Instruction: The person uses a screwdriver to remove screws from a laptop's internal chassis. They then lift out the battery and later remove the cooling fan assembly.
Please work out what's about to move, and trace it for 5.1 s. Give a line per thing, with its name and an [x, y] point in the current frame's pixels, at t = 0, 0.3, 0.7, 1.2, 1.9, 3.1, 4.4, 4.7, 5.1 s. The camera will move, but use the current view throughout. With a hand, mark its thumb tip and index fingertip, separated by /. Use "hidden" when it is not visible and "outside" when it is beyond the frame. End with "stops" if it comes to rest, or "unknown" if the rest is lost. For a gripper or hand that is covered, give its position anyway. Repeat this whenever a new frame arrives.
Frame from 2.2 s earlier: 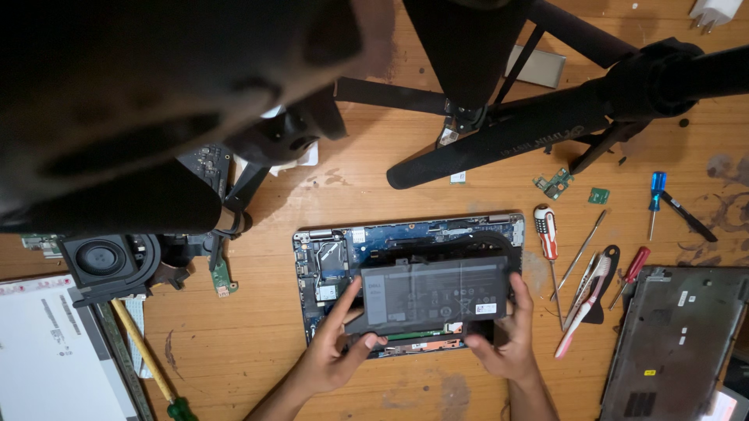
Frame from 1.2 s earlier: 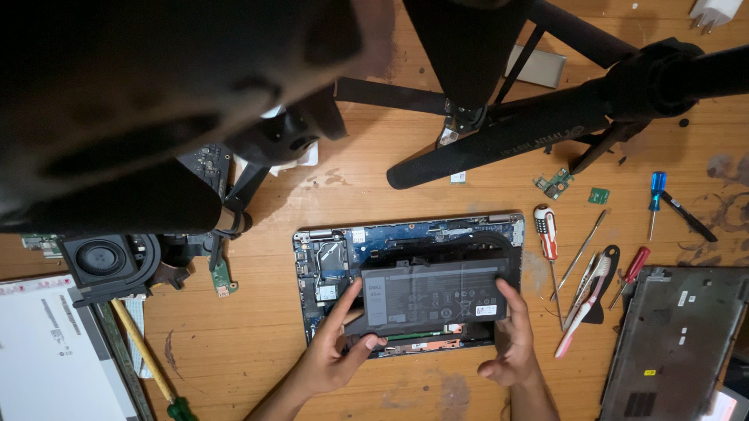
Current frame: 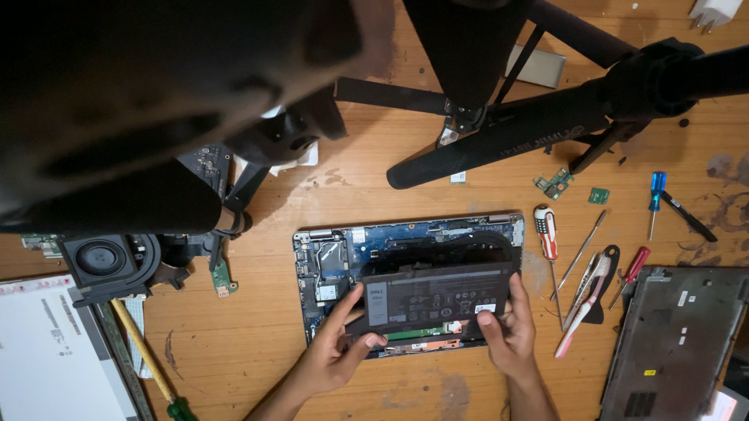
black laptop battery: [435, 299] [437, 302] [439, 308] [435, 326] [435, 335] [421, 323] [435, 337] [442, 326] [440, 314]
left hand: [372, 341]/[359, 286] [370, 336]/[360, 288] [365, 330]/[375, 299] [352, 334]/[360, 317] [347, 327]/[357, 311] [358, 327]/[357, 301] [364, 341]/[369, 322] [368, 341]/[375, 335] [359, 340]/[362, 320]
right hand: [486, 313]/[511, 272] [484, 315]/[502, 279] [483, 322]/[492, 300] [480, 325]/[488, 315] [473, 355]/[480, 325] [489, 332]/[499, 317] [493, 352]/[497, 327] [509, 338]/[508, 309] [504, 325]/[530, 279]

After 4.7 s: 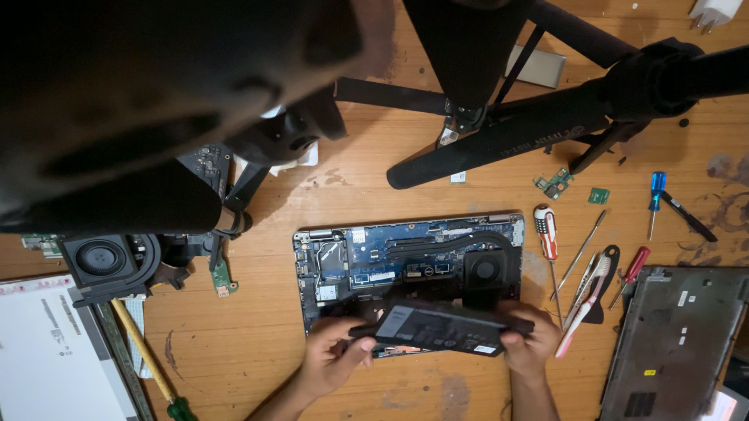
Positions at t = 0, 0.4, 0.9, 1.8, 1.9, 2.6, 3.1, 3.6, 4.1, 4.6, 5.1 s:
black laptop battery: [442, 326] [441, 314] [431, 317] [435, 331] [435, 340] [679, 373] [650, 373] [644, 368] stops
open laptop chassis: [410, 287] [410, 287] [410, 287] [410, 287] [410, 287] [410, 287] [410, 287] [410, 287] [409, 290] [406, 299] [405, 308]
left hand: [368, 341]/[375, 335] [359, 340]/[362, 320] [351, 333]/[357, 309] [354, 348]/[359, 328] [360, 350]/[367, 329] [373, 363]/[385, 328] [377, 364]/[387, 338] [353, 326]/[345, 297] [342, 307]/[319, 251] [312, 313]/[311, 273] [298, 312]/[304, 282]
right hand: [510, 338]/[508, 309] [505, 325]/[531, 279] [495, 329]/[518, 279] [499, 344]/[496, 308] [494, 344]/[493, 314] [596, 381]/[602, 373] [576, 378]/[583, 367] [531, 335]/[542, 321] [515, 299]/[521, 288] [523, 298]/[525, 289] [523, 297]/[520, 294]

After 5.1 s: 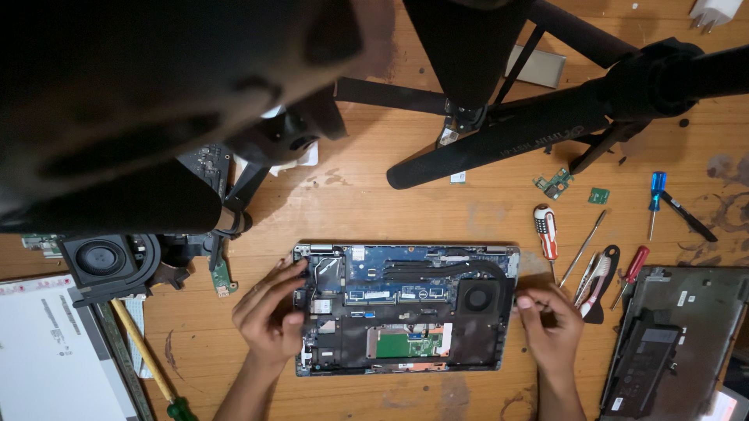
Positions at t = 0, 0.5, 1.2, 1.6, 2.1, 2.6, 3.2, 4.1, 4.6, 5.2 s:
red and white flag-pattern screwdriver: [550, 251] [550, 251] [550, 251] [550, 251] [550, 251] [550, 251] [550, 251] [590, 242] [676, 364] [583, 380]
left hand: [297, 312]/[303, 281] [376, 325]/[368, 302] [374, 327]/[372, 314] [379, 308]/[370, 310] [378, 313]/[376, 304] [378, 320]/[375, 303] [386, 321]/[377, 304] stops
right hand: [522, 297]/[519, 294] [514, 296]/[517, 288] [512, 296]/[517, 286] [511, 295]/[516, 286] [512, 294]/[517, 286] [512, 295]/[516, 286] [628, 311]/[626, 307] [583, 302]/[575, 298] [578, 338]/[574, 332] [532, 343]/[516, 334]

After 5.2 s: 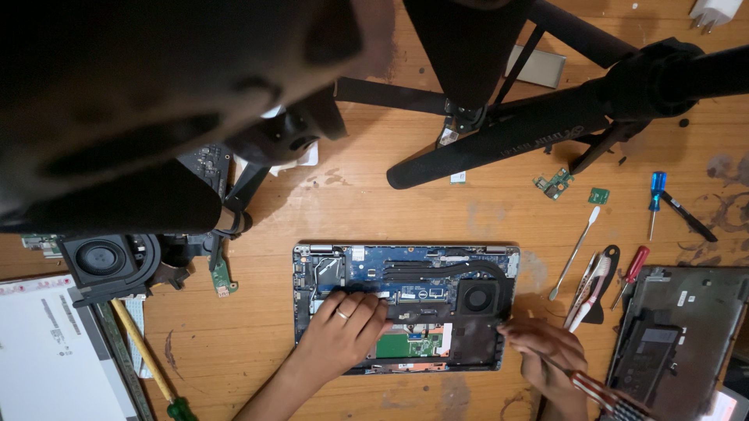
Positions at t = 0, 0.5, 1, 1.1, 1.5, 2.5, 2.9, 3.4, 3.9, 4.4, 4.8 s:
red and white flag-pattern screwdriver: [583, 381] [643, 393] [666, 395] [656, 391] [620, 375] [523, 396] [495, 396] [507, 407] [493, 394] [480, 381] [498, 384]
left hand: [386, 327]/[381, 305] [380, 324]/[381, 306] [373, 326]/[381, 307] [374, 325]/[380, 308] [377, 323]/[381, 307] [378, 323]/[381, 309] [451, 339]/[458, 323] [455, 335]/[465, 331] [450, 325]/[462, 326] [454, 327]/[448, 324] [467, 329]/[470, 325]
right hand: [532, 344]/[516, 335] [547, 347]/[544, 339] [581, 382]/[575, 368] [608, 392]/[600, 379] [535, 343]/[528, 339] [472, 351]/[471, 338] [451, 347]/[459, 336] [499, 415]/[521, 397] [507, 413]/[494, 401] [459, 361]/[481, 342] [465, 358]/[470, 345]

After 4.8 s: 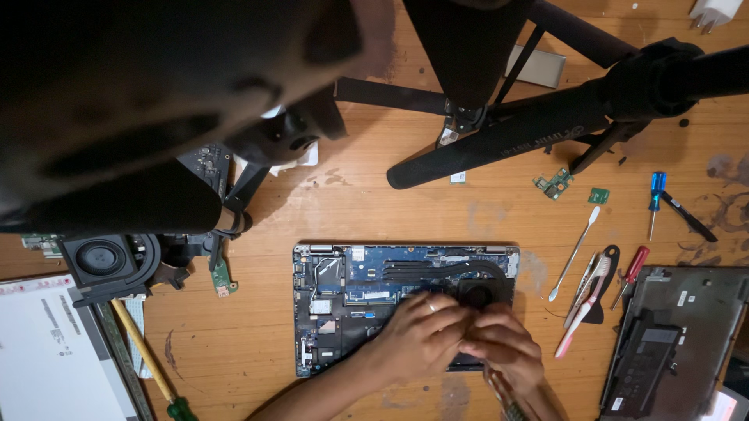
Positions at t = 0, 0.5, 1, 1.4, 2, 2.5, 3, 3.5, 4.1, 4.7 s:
red and white flag-pattern screwdriver: [499, 386] [513, 392] [413, 354] [391, 306] [411, 302] [550, 320] [579, 327] [579, 330] [577, 334] [571, 338]
left hand: [468, 331]/[471, 327] [471, 337]/[470, 330] [456, 337]/[461, 332] [438, 322]/[444, 332] [447, 325]/[449, 329] [485, 295]/[493, 306] [497, 286]/[517, 296] [495, 286]/[511, 292] [503, 291]/[508, 292] [491, 301]/[508, 294]
right hand: [465, 360]/[470, 347] [484, 370]/[481, 351] [476, 346]/[469, 319] [545, 329]/[539, 317] [565, 327]/[566, 318] [528, 326]/[546, 309] [540, 303]/[551, 296] [537, 304]/[560, 299] [538, 303]/[541, 295] [533, 326]/[554, 315]

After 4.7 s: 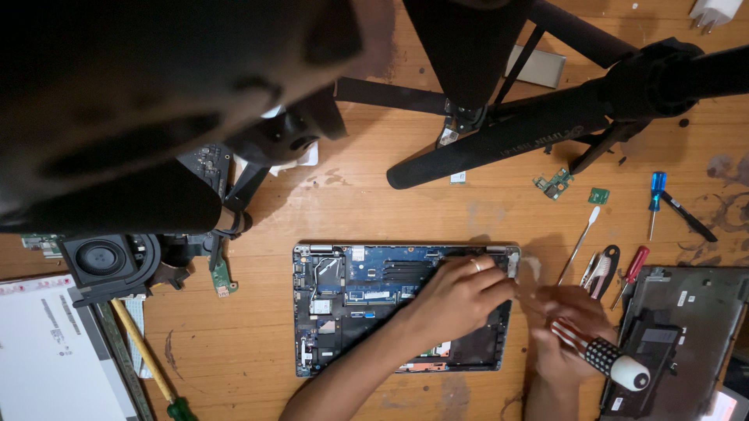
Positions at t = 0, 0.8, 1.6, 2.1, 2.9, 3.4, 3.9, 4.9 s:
open laptop chassis: [401, 304] [401, 304] [401, 297] [402, 281] stops
red and white flag-pattern screwdriver: [570, 336] [567, 323] [560, 307] [574, 292] [577, 292] [584, 288] [602, 324] [598, 377]
left hand: [490, 299]/[507, 292] [498, 293]/[499, 290] [491, 272]/[478, 215] [507, 268]/[517, 261] [511, 263]/[518, 260] [511, 259]/[519, 259] [530, 292]/[536, 293] [484, 318]/[497, 301]
right hand: [532, 325]/[553, 313] [530, 313]/[533, 302] [521, 290]/[525, 286] [523, 271]/[526, 270] [534, 272]/[532, 269] [542, 270]/[534, 262] [527, 305]/[512, 275] [569, 368]/[564, 336]

